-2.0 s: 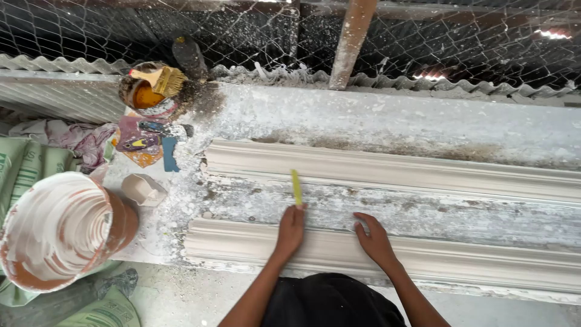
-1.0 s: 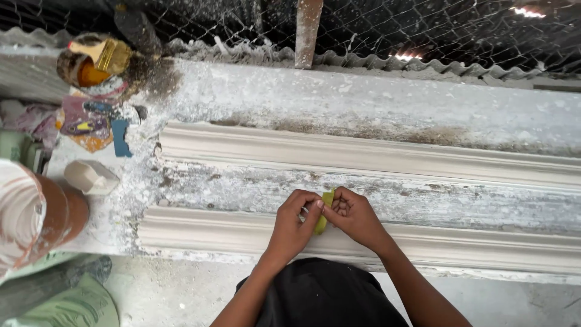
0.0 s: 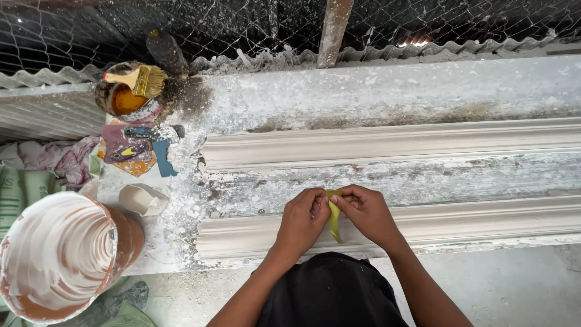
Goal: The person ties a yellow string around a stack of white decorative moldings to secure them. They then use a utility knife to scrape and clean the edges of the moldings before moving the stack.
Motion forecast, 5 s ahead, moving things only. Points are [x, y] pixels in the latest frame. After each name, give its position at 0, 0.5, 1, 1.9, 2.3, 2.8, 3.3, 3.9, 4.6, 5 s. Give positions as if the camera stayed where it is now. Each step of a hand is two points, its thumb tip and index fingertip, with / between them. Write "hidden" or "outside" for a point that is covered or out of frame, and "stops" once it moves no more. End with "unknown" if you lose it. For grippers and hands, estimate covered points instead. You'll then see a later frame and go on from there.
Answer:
yellow plastic string: [334, 214] [321, 216] [484, 183] [327, 211] [330, 195] [333, 194] [328, 202] [351, 197] [334, 213] [329, 213]
yellow plastic string: hidden hidden hidden hidden hidden hidden hidden [307, 195] [274, 199] [274, 199]
left hand: [328, 201]/[324, 194] [321, 198]/[314, 193] [257, 182]/[255, 184] [327, 202]/[332, 195] [326, 202]/[324, 200] [329, 206]/[328, 203] [323, 197]/[325, 194] [285, 176]/[287, 178] [306, 189]/[305, 172] [317, 192]/[321, 185]
right hand: [335, 200]/[332, 197] [323, 198]/[323, 195] [577, 188]/[565, 183] [340, 201]/[339, 194] [333, 203]/[331, 189] [334, 200]/[332, 194] [331, 199]/[327, 190] [380, 196]/[374, 196] [342, 191]/[340, 182] [330, 193]/[328, 187]

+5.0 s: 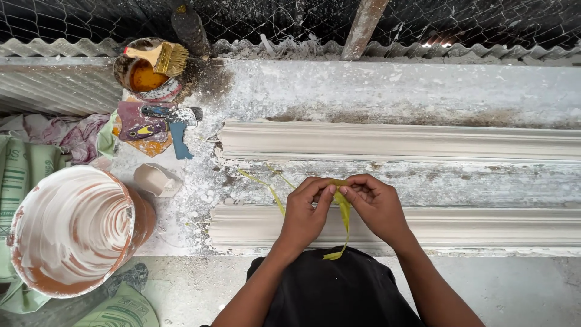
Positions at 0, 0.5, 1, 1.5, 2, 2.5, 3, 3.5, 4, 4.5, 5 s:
yellow plastic string: [344, 211] [344, 214] [454, 189] [358, 213] [397, 180] [430, 192] [452, 135] [437, 129] [444, 173] [442, 152] [442, 141]
yellow plastic string: hidden hidden [286, 165] [294, 177] stops
left hand: [333, 189]/[338, 182] [335, 187]/[332, 184] [283, 164]/[272, 156] [344, 190]/[350, 194] [388, 185]/[389, 192] [417, 175]/[431, 163] [422, 149]/[423, 152] [441, 162]/[438, 157] [449, 172]/[454, 175] [438, 137]/[439, 146] [443, 145]/[442, 139]
right hand: [346, 191]/[343, 185] [341, 194]/[339, 188] [534, 175]/[524, 182] [373, 167]/[374, 177] [405, 166]/[385, 163] [413, 175]/[403, 177] [424, 162]/[410, 149] [427, 150]/[414, 149] [435, 178]/[426, 179] [445, 151]/[449, 141] [441, 148]/[441, 143]

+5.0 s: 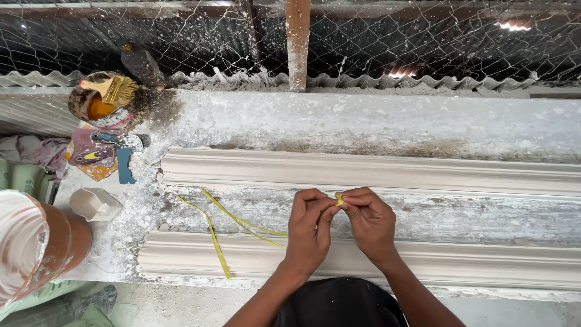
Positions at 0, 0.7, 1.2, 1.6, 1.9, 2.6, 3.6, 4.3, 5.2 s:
yellow plastic string: [340, 201] [339, 202] [341, 204] [351, 195] [341, 201] [333, 200] [333, 216] [317, 213] [295, 204]
yellow plastic string: [239, 219] [239, 219] [239, 219] [239, 219] [239, 219] [239, 219] [239, 219] [239, 219] [254, 217]
left hand: [334, 208]/[334, 202] [335, 203]/[334, 207] [342, 210]/[337, 209] [334, 207]/[335, 198] [323, 205]/[327, 209] [314, 204]/[321, 196] [332, 225]/[332, 227] [326, 225]/[325, 226] [277, 235]/[283, 228]
right hand: [344, 206]/[344, 201] [340, 206]/[341, 201] [347, 203]/[347, 201] [360, 193]/[357, 182] [343, 203]/[335, 202] [364, 199]/[355, 197] [358, 202]/[359, 205] [347, 195]/[351, 199] [338, 194]/[348, 186]

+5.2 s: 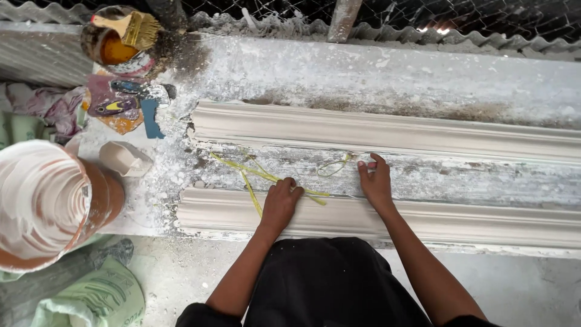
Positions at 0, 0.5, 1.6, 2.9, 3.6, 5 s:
yellow plastic string: [272, 179] [360, 189] [345, 199] [348, 165] [334, 208] [350, 188]
left hand: [295, 199]/[301, 192] [350, 210]/[350, 205] [331, 180]/[327, 161] [339, 199]/[341, 190] [338, 215]/[344, 214] [342, 188]/[346, 188]
right hand: [361, 162]/[372, 155] [361, 166]/[353, 173] [344, 171]/[334, 176] [342, 176]/[331, 174] [343, 217]/[334, 217] [354, 189]/[353, 184]

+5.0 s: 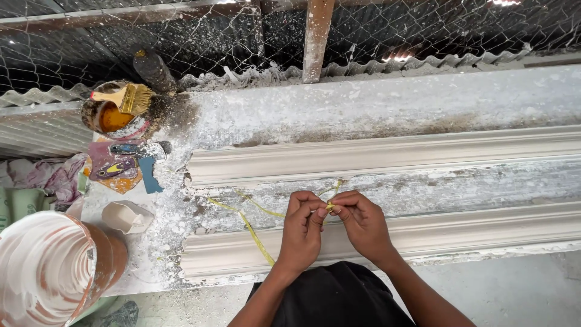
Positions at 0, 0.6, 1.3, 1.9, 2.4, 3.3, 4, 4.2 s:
yellow plastic string: [330, 207] [329, 202] [333, 208] [338, 210] [337, 217] [329, 213] [341, 216] [314, 215]
left hand: [324, 209]/[329, 209] [325, 205]/[329, 208] [336, 212]/[329, 208] [329, 210]/[332, 206] [314, 208]/[310, 229] [321, 210]/[328, 214] [343, 235]/[339, 236] [310, 197]/[304, 200]
right hand: [337, 209]/[335, 204] [332, 211]/[331, 205] [341, 204]/[339, 200] [339, 209]/[340, 182] [368, 204]/[365, 219] [357, 208]/[356, 212] [358, 197]/[357, 202] [333, 225]/[339, 227]

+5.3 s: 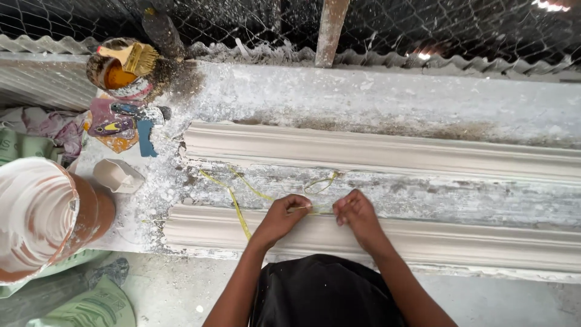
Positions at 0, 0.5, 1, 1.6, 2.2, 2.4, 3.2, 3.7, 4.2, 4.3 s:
yellow plastic string: [259, 193] [259, 193] [259, 193] [278, 195] [395, 197] [394, 195] [387, 196] [390, 221] [383, 186] [379, 184]
yellow plastic string: [320, 213] [311, 214] [311, 197] [315, 181] [315, 181] [315, 181] hidden hidden hidden hidden
left hand: [308, 210]/[309, 207] [302, 200]/[300, 203] [292, 204]/[289, 202] [311, 223]/[316, 216] [335, 204]/[337, 201] [334, 187]/[338, 185] [339, 188]/[328, 190] [327, 191]/[341, 169] [321, 184]/[324, 181] [322, 181]/[322, 180]
right hand: [339, 204]/[341, 206] [327, 205]/[329, 204] [329, 193]/[326, 193] [336, 197]/[326, 202] [360, 173]/[351, 182] [350, 182]/[333, 189] [348, 185]/[325, 184] [342, 189]/[330, 194] [375, 172]/[362, 163] [357, 184]/[350, 165]

